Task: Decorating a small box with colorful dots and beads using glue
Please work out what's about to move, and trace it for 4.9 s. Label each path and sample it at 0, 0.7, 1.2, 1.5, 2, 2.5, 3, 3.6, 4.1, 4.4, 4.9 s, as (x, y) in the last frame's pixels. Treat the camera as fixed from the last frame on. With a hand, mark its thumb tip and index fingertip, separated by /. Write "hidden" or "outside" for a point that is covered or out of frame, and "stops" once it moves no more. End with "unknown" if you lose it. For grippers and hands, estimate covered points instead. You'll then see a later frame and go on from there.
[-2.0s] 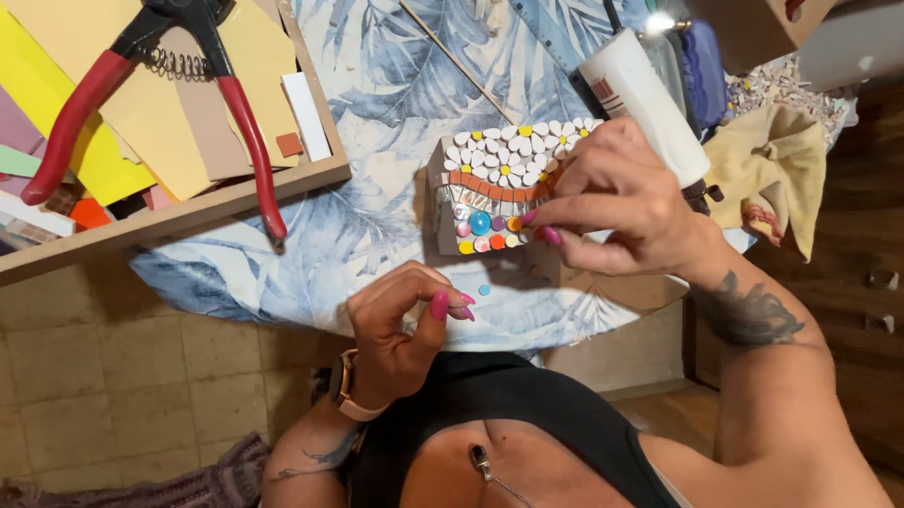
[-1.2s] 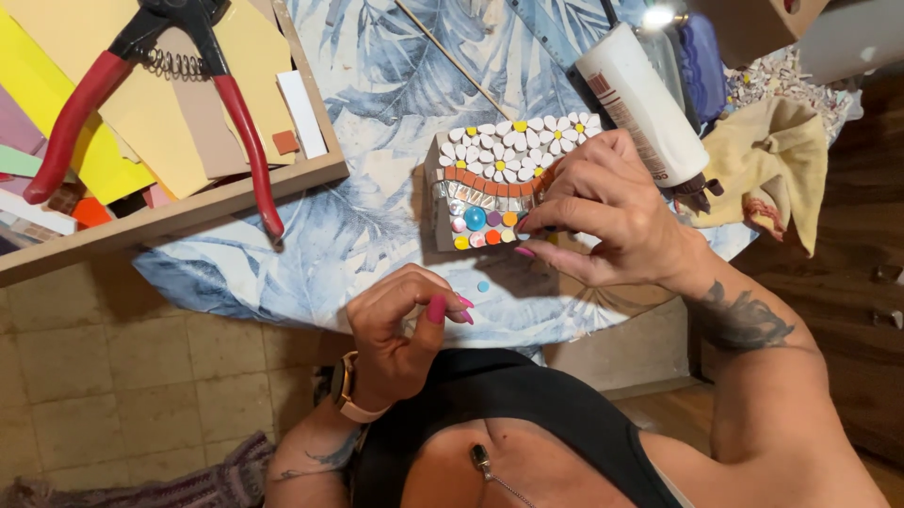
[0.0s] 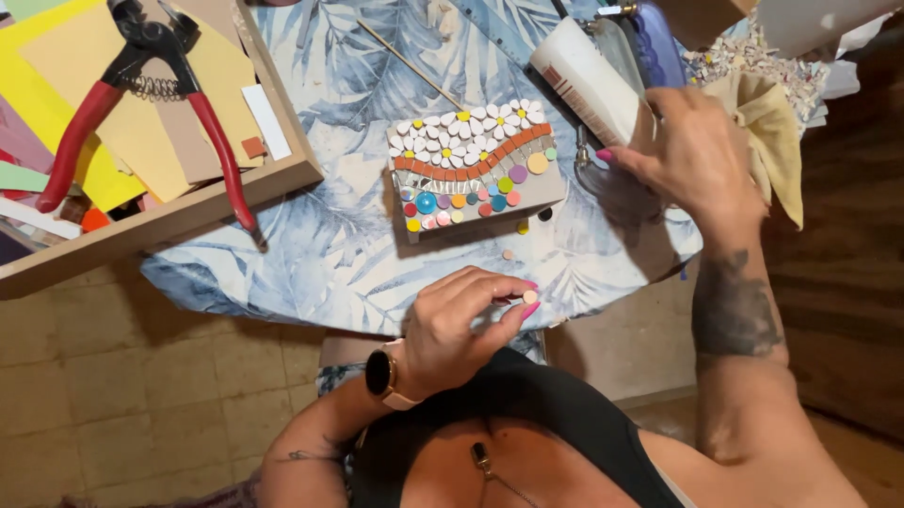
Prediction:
white glue bottle: (593, 93) (801, 180) (766, 186) (762, 188) (764, 197) (650, 87) (597, 92) stops
small cream and grey dot: (530, 296) (540, 266) (540, 266) (535, 262) (536, 263) (539, 295) (503, 260) (498, 253) (469, 217) (462, 215) (472, 227)
left hand: (534, 301)/(528, 289) (542, 270)/(526, 261) (541, 269)/(526, 263) (538, 267)/(523, 261) (538, 266)/(524, 260) (542, 305)/(537, 290) (493, 264)/(513, 267) (495, 253)/(497, 270) (467, 260)/(485, 252) (465, 264)/(478, 239) (468, 241)/(478, 231)
right hand: (612, 154)/(647, 97) (763, 244)/(756, 145) (706, 252)/(734, 159) (701, 256)/(730, 162) (702, 265)/(697, 171) (626, 134)/(654, 99) (610, 149)/(634, 127) (493, 251)/(504, 246) (469, 219)/(480, 208) (465, 216)/(470, 206) (488, 216)/(490, 214)

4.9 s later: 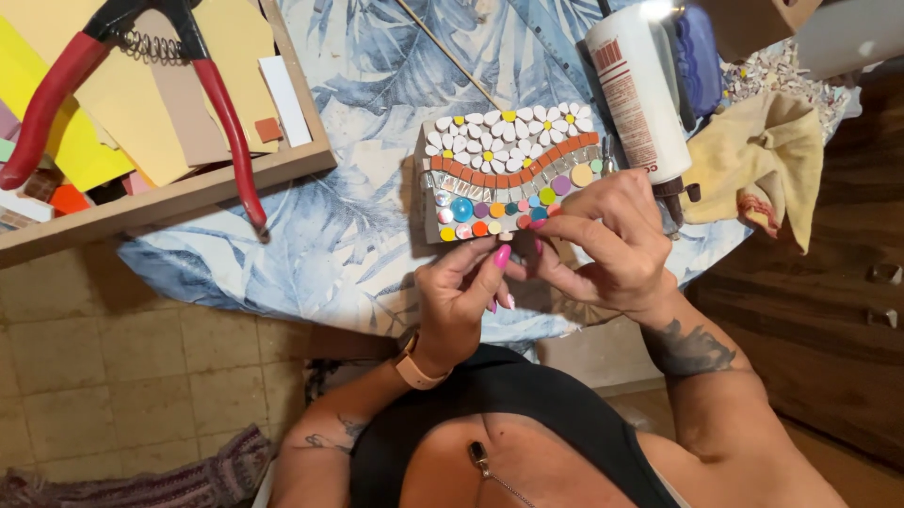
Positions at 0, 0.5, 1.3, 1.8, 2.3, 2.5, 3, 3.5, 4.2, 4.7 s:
left hand: (503, 252)/(511, 241) (494, 277)/(512, 244) (497, 286)/(508, 242) (496, 284)/(506, 241) (496, 285)/(508, 241) (494, 283)/(507, 240) stops
right hand: (537, 232)/(539, 230) (520, 246)/(528, 242) (522, 231)/(525, 227) (521, 253)/(511, 247) (520, 249)/(514, 242) (519, 251)/(516, 244) (506, 213)/(597, 203) (521, 252)/(554, 232) (505, 233)/(530, 216) (509, 225)/(527, 218)

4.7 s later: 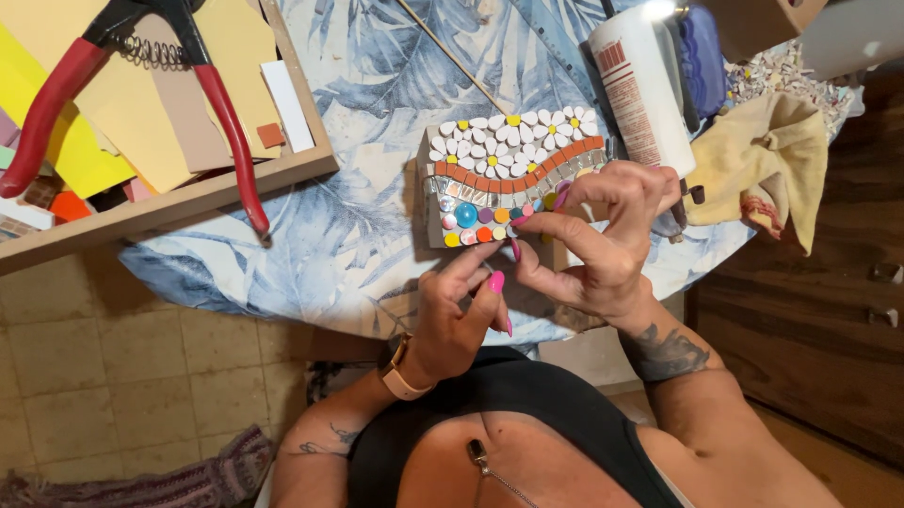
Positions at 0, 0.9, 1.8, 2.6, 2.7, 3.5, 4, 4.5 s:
left hand: (498, 283)/(513, 248) (497, 281)/(514, 247) (498, 282)/(514, 249) (504, 287)/(519, 238) (503, 287)/(520, 239) (501, 285)/(520, 239) (505, 291)/(530, 251) (536, 310)/(564, 285)
right hand: (513, 231)/(531, 224) (524, 247)/(532, 238) (550, 233)/(552, 221) (532, 223)/(519, 197) (532, 226)/(520, 195) (526, 218)/(513, 208) (529, 230)/(514, 202) (561, 243)/(548, 204)

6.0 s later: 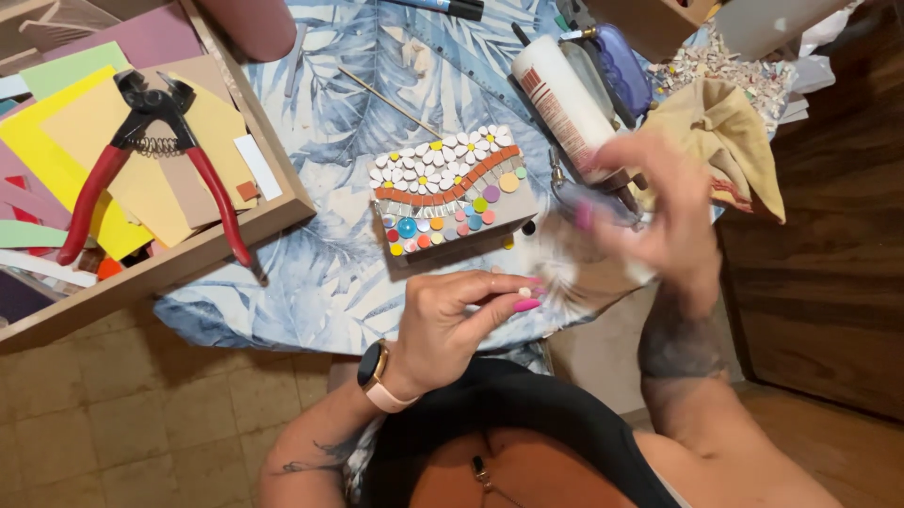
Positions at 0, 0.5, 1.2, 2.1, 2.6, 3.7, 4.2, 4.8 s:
white glue bottle: (568, 110) (611, 69) (721, 130) (721, 133) (724, 128) (562, 96) stops
small pale round dot: (524, 292) (515, 271) (506, 265) (505, 266) (508, 268) (475, 249) (474, 244) hidden
left hand: (528, 298)/(533, 286) (534, 278)/(506, 265) (516, 269)/(497, 258) (516, 269)/(498, 255) (522, 272)/(502, 254) (470, 250)/(485, 267) (472, 253)/(491, 257) (472, 296)/(476, 285)
right hand: (574, 207)/(584, 162) (598, 131)/(619, 93) (665, 203)/(688, 128) (663, 209)/(695, 129) (661, 206)/(704, 108) (472, 252)/(479, 241) (465, 246)/(473, 237) (448, 221)/(453, 206)

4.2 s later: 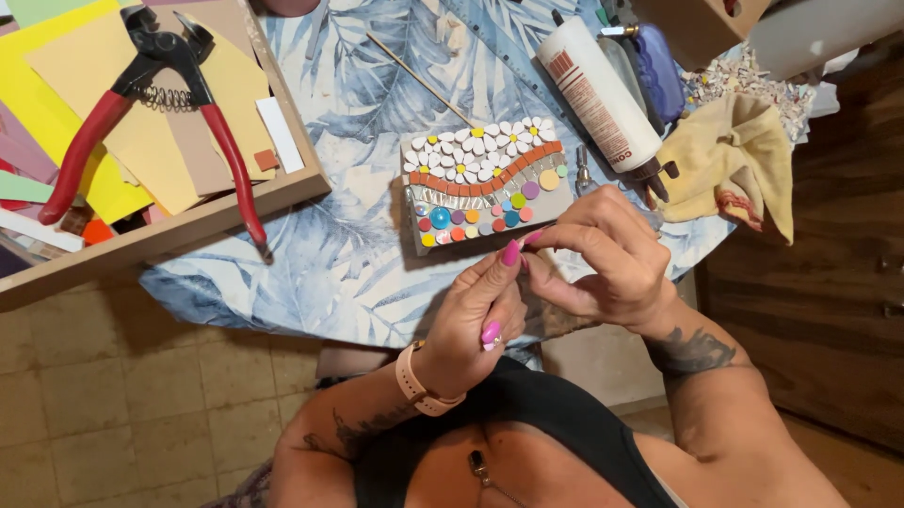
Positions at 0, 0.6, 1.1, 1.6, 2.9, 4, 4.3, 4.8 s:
left hand: (509, 250)/(532, 257) (502, 295)/(503, 283) (500, 299)/(494, 250) (496, 294)/(492, 236) (494, 289)/(490, 236) (401, 322)/(409, 341) (409, 307)/(392, 304) (452, 258)/(403, 135)
right hand: (520, 245)/(532, 238) (496, 216)/(504, 201) (491, 215)/(495, 198) (509, 198)/(497, 188) (501, 227)/(482, 205) (468, 314)/(452, 293) (529, 294)/(522, 266) (553, 234)/(577, 93)

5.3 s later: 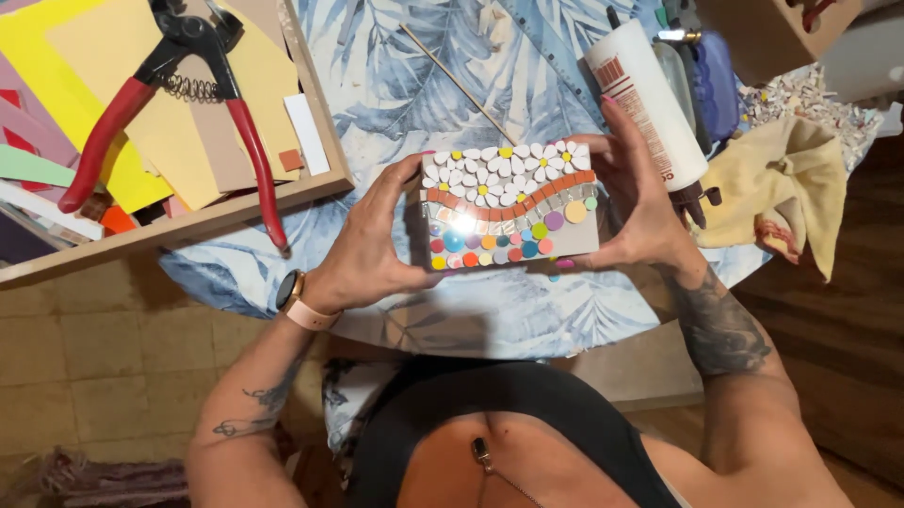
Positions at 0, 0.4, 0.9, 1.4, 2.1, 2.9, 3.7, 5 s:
small daisy mosaic box: (508, 206) (487, 214) (486, 210) stops
left hand: (445, 271)/(424, 158) (422, 277)/(398, 162) (434, 285)/(391, 157) (437, 279)/(389, 154) (366, 326)/(339, 281) (407, 402)/(406, 360) (492, 384)/(496, 356) (492, 329)/(450, 352)
right hand: (568, 259)/(606, 102) (542, 266)/(582, 108) (548, 291)/(593, 111) (517, 285)/(535, 249) (482, 267)/(494, 251) (490, 268)/(503, 263) (531, 317)/(536, 308) (563, 306)/(577, 310)

